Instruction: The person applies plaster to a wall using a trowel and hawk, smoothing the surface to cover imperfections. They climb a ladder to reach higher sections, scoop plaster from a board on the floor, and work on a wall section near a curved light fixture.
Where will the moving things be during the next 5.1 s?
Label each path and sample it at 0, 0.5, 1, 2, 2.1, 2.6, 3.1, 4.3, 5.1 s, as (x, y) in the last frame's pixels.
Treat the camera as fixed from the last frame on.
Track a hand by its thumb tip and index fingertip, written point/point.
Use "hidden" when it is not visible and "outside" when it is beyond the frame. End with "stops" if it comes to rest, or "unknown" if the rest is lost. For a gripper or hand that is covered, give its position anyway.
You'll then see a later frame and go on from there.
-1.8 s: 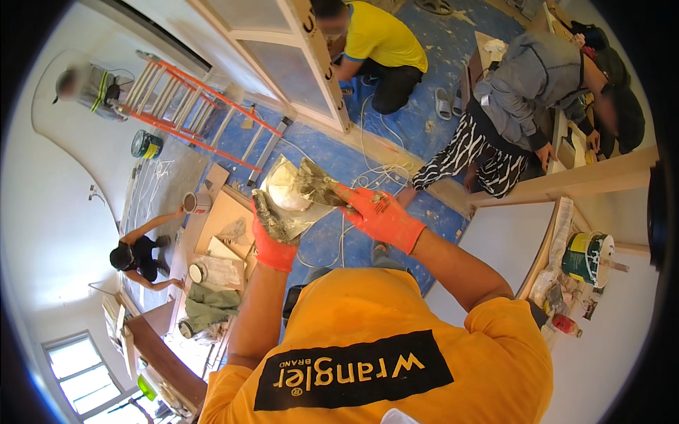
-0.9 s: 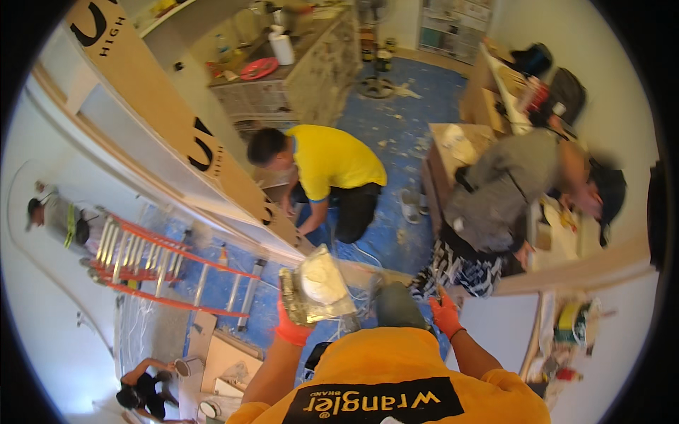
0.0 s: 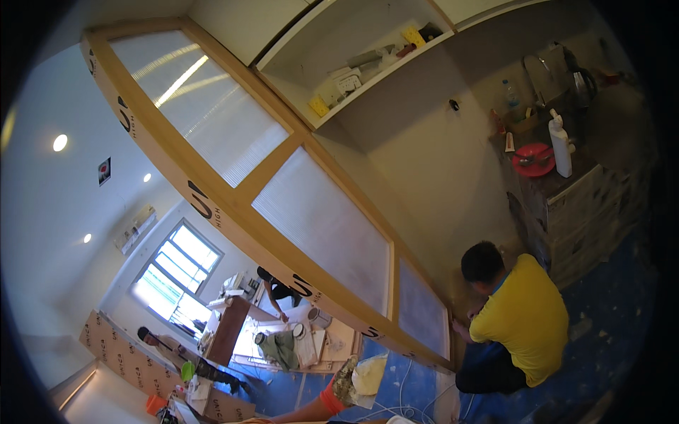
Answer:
rectangular steel plaster scraper: (367, 381) (348, 390) (313, 392) (259, 374) (266, 359) (302, 328) (327, 343) (313, 333) (296, 322)
wide taping knife with handle: hidden hidden hidden (363, 350) (316, 329) (304, 323) (331, 343) (315, 333) (298, 322)
small black scraper: hidden hidden hidden (351, 299) (351, 299) (351, 299) (357, 300) (353, 307) (311, 290)
left hand: (354, 352)/(374, 355) (335, 367)/(356, 373) (297, 372)/(319, 375) (246, 372)/(256, 368) (255, 357)/(263, 353) (292, 330)/(300, 328) (319, 346)/(327, 345) (304, 337)/(311, 338) (287, 327)/(294, 326)
right hand: (438, 386)/(442, 378) outside outside (362, 360)/(364, 366) (317, 335)/(317, 339) (320, 323)/(321, 328) (361, 300)/(365, 292) (360, 307)/(362, 307) (315, 289)/(318, 288)

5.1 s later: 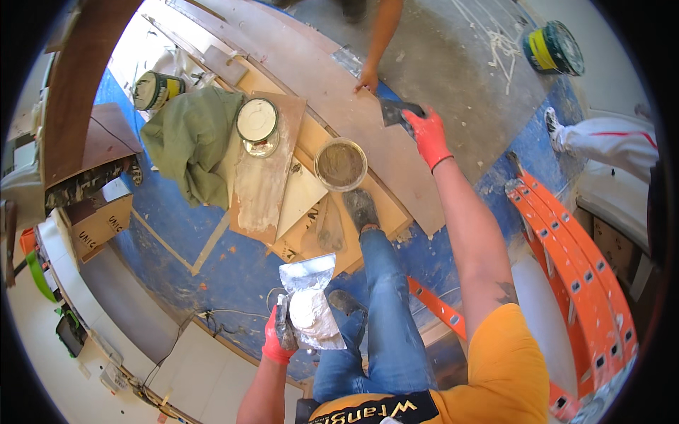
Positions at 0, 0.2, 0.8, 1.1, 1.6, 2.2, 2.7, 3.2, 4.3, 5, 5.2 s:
rectangular steel plaster scraper: (314, 317) (306, 292) (293, 272) (293, 268) (292, 288) (243, 269) (106, 270) (74, 305) (56, 293) (74, 323) (81, 329)
wide taping knife with handle: (308, 276) (301, 250) (290, 240) (292, 234) (296, 249) (239, 228) (96, 241) (65, 287) (54, 276) (71, 309) (77, 320)
small black scraper: (398, 112) (356, 64) (359, 61) (367, 55) (372, 68) hidden hidden hidden hidden (64, 234) (64, 234)
small flat metal scraper blade: (349, 61) (349, 61) (349, 61) (349, 61) (357, 58) (315, 66) (114, 185) (34, 195) (62, 235) stops
left hand: (276, 299)/(296, 292) (271, 275)/(290, 269) (262, 260)/(286, 255) (262, 255)/(285, 253) (259, 274)/(284, 270) (213, 258)/(227, 249) (94, 263)/(100, 252) (71, 312)/(70, 300) (52, 303)/(55, 294) (73, 338)/(77, 330) (81, 346)/(85, 336)
right hand: (407, 112)/(412, 106) (357, 58)/(365, 57) (355, 49)/(359, 53) (361, 44)/(366, 42) (362, 61)/(378, 61) (345, 58)/(351, 60) (130, 174)/(137, 180) (36, 182)/(41, 173) (61, 227)/(66, 220) (65, 195)/(67, 185) (95, 178)/(100, 165)

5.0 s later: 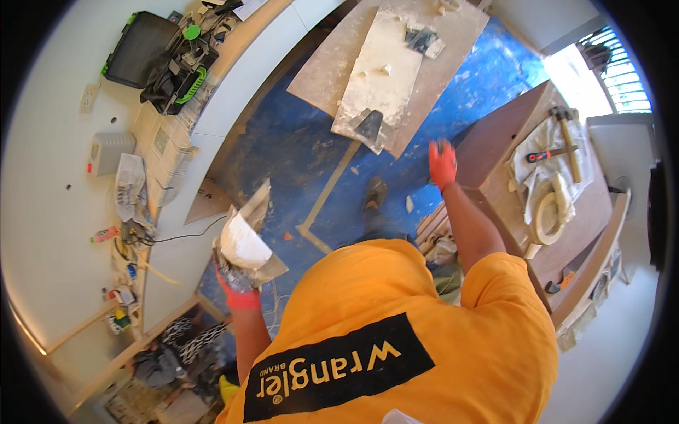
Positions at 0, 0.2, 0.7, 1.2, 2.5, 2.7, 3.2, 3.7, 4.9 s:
rectangular steel plaster scraper: (249, 247) (255, 273) (248, 320) (249, 345) (295, 377) (312, 381) (314, 381) (270, 399) outside
wide taping knife with handle: (256, 206) (251, 238) (219, 303) (231, 343) hidden hidden hidden (262, 408) (207, 408)
left hand: (215, 250)/(227, 235) (222, 278)/(234, 259) (218, 331)/(223, 313) (244, 361)/(238, 349) (314, 393)/(300, 387) (331, 397)/(315, 389) (334, 393)/(320, 390) (283, 416)/(273, 411) outside
right hand: (430, 148)/(438, 143) (435, 227)/(443, 223) (397, 226)/(402, 229) (338, 204)/(335, 204) (80, 384)/(73, 379) (84, 390)/(78, 385) (97, 412)/(94, 408) (249, 394)/(262, 394) (195, 395)/(204, 398)

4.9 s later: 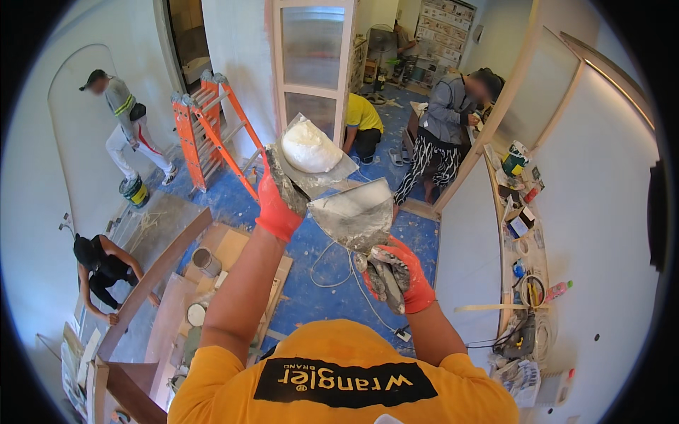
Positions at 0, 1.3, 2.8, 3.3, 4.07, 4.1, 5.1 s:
rectangular steel plaster scraper: (313, 156) (368, 239) (387, 265) (382, 297) (434, 266) (434, 264) (466, 159)
wide taping knife with handle: (355, 219) (385, 242) (386, 293) (411, 300) (445, 248) (445, 245) (477, 159)
left hand: (268, 149)/(298, 136) (344, 218)/(372, 216) (366, 242)/(385, 245) (366, 268)/(383, 275) (420, 244)/(430, 245) (419, 241)/(430, 242) (456, 142)/(466, 151)
right hand: (384, 246)/(366, 240) (403, 281)/(405, 245) (385, 311)/(394, 292) (414, 310)/(403, 303) (429, 286)/(429, 273) (434, 283)/(429, 273) (510, 213)/(507, 216)

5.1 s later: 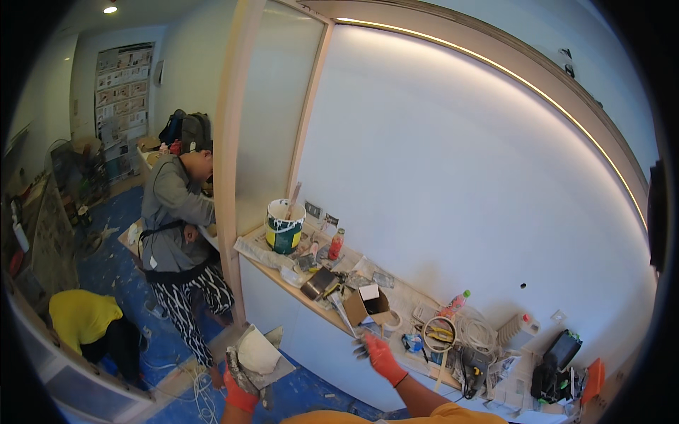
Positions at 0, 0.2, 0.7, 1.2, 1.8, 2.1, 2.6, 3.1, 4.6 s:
rectangular steel plaster scraper: (262, 356) (257, 312) (281, 199) (291, 180) (289, 173) (288, 175) (286, 174) (289, 182) (293, 166)
wide taping knife with handle: (273, 337) (274, 293) (301, 185) (312, 171) (308, 165) (308, 166) (306, 166) (309, 175) (302, 160)
left hand: (227, 349)/(247, 339) (227, 299)/(248, 293) (259, 183)/(279, 183) (273, 165)/(288, 170) (272, 162)/(287, 165) (273, 163)/(288, 166) (272, 163)/(287, 164) (274, 171)/(287, 175) (275, 158)/(293, 159)
right hand: (367, 337)/(359, 335) (383, 258)/(388, 245) (352, 81)/(356, 64) (353, 44)/(362, 30) (360, 39)/(367, 30) (357, 39)/(366, 27) (368, 34)/(383, 28) (375, 35)/(387, 25) (290, 195)/(296, 193)

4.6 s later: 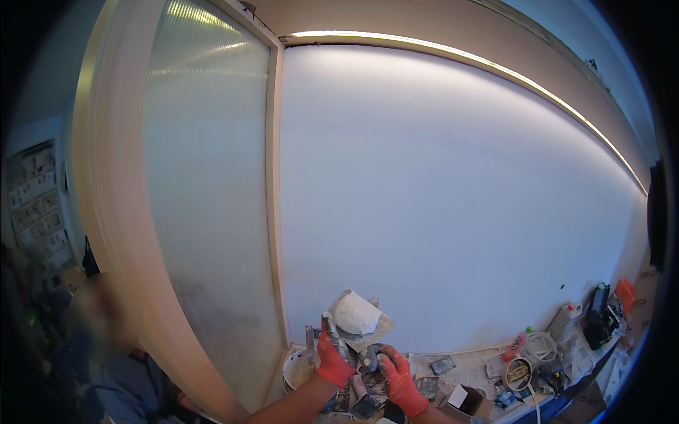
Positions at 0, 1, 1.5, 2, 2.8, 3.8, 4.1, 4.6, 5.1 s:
rectangular steel plaster scraper: (360, 319) (363, 319) (374, 310) (364, 317) (394, 310) (368, 335) (381, 338) (390, 326) (400, 345)
wide taping knife with handle: (370, 305) (334, 318) (342, 321) (331, 330) (332, 341) (349, 350) (347, 332) (360, 346) (341, 311)
left hand: (325, 316)/(349, 306) (331, 319)/(346, 314) (333, 332)/(331, 322) (335, 339)/(348, 332) (301, 350)/(311, 364) (315, 362)/(323, 353) (314, 352)/(322, 346) (331, 357)/(338, 355) (335, 336)/(336, 326)
right hand: (380, 360)/(378, 350) (362, 369)/(369, 339) (376, 354)/(381, 331) (369, 362)/(374, 338) (403, 331)/(400, 322) (396, 349)/(385, 326) (401, 358)/(399, 343) (400, 350)/(401, 337) (431, 344)/(427, 334)

